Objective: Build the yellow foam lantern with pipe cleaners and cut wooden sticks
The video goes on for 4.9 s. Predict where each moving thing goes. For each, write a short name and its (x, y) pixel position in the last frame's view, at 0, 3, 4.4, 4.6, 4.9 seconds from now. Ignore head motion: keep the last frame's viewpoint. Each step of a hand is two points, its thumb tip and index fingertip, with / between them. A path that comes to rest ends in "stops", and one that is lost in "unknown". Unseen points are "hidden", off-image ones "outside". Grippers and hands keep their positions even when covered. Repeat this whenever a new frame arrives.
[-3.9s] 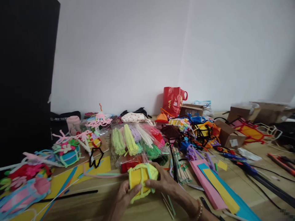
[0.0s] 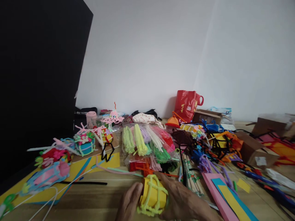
yellow foam lantern with pipe cleaner frame: (153, 195) (152, 196) (146, 193) (147, 193) (144, 197)
left hand: (141, 187)/(142, 187) (143, 188)/(149, 184) (138, 189)/(148, 181) (140, 198)/(150, 181) (146, 206)/(153, 187)
right hand: (167, 219)/(155, 173) (161, 205)/(154, 179) (157, 191)/(149, 182) (158, 193)/(155, 172) (148, 200)/(143, 196)

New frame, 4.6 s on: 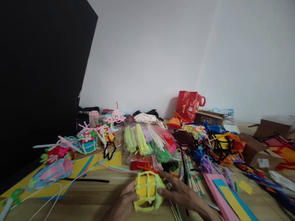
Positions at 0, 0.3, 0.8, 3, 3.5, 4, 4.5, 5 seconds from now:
yellow foam lantern with pipe cleaner frame: (149, 190) (146, 194) (147, 185) (151, 196) (151, 197) (153, 196) (152, 197) (151, 194)
left hand: (142, 195)/(152, 179) (148, 203)/(155, 185) unknown
right hand: (160, 191)/(156, 171) (149, 197)/(144, 193) (148, 197)/(147, 201) unknown

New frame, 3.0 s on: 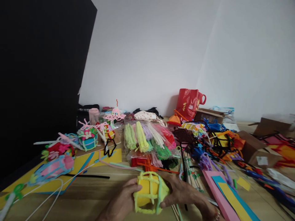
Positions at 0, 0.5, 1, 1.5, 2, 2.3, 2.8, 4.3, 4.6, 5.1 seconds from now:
yellow foam lantern with pipe cleaner frame: (150, 192) (150, 193) (152, 192) (152, 193) (151, 190) (149, 189) (148, 188) (143, 190) (143, 189) (145, 188)
left hand: (144, 187)/(152, 181) (141, 176)/(155, 179) (144, 179)/(153, 179) (144, 190)/(151, 183) (144, 181)/(152, 182) (143, 177)/(151, 179) (149, 200)/(155, 180) (145, 189)/(145, 179) (146, 189)/(143, 178) (141, 183)/(148, 177)

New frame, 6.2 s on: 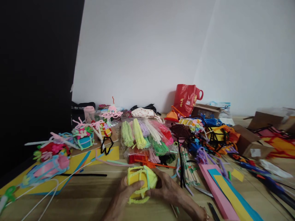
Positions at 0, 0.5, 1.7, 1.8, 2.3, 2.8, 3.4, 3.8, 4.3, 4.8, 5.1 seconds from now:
yellow foam lantern with pipe cleaner frame: (142, 184) (145, 180) (145, 180) (145, 180) (141, 173) (139, 172) (140, 172) (143, 177) (142, 179) stops
left hand: (143, 181)/(142, 173) (147, 184)/(152, 172) (147, 180)/(147, 170) (146, 179)/(147, 170) (140, 170)/(140, 160) (138, 167)/(138, 158) (139, 169)/(138, 158) (142, 175)/(144, 166) (142, 175)/(142, 168) (140, 176)/(141, 169) (142, 177)/(143, 166)
right hand: (147, 196)/(145, 175) (152, 187)/(148, 178) (150, 189)/(149, 167) (150, 189)/(149, 166) (151, 179)/(154, 158) (149, 187)/(145, 190) (156, 170)/(157, 161) (150, 185)/(152, 158) (150, 183)/(150, 162) (150, 182)/(149, 168) (150, 179)/(151, 166)

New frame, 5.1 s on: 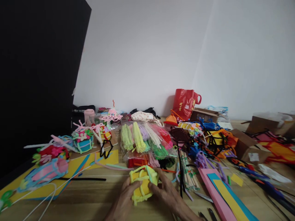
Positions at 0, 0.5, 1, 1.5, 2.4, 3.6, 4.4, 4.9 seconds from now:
left hand: (142, 181)/(143, 170) (142, 179)/(143, 170) (143, 180)/(143, 169) (143, 181)/(143, 173) (143, 181)/(142, 168) (144, 179)/(142, 168) (137, 174)/(144, 168) (137, 172)/(146, 168)
right hand: (150, 183)/(151, 170) (151, 189)/(153, 163) (152, 186)/(152, 164) (154, 191)/(152, 167) (153, 192)/(151, 166) (150, 181)/(151, 166) (154, 206)/(154, 158) (155, 196)/(149, 164)

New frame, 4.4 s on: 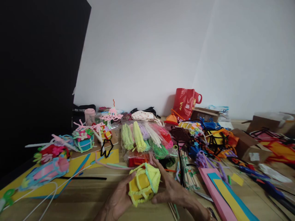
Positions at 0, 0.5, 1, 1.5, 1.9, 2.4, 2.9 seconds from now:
yellow foam lantern with pipe cleaner frame: (144, 184) (145, 184) (146, 183) (148, 181) (149, 177) stops
left hand: (137, 173)/(144, 167) (138, 172)/(146, 167) (139, 172)/(148, 168) (139, 172)/(147, 168) (145, 178)/(150, 168) (146, 177)/(150, 169) (145, 177)/(147, 169)
right hand: (154, 206)/(154, 157) (155, 196)/(150, 163) (155, 193)/(150, 168) (157, 188)/(151, 163) (157, 180)/(153, 162) stops

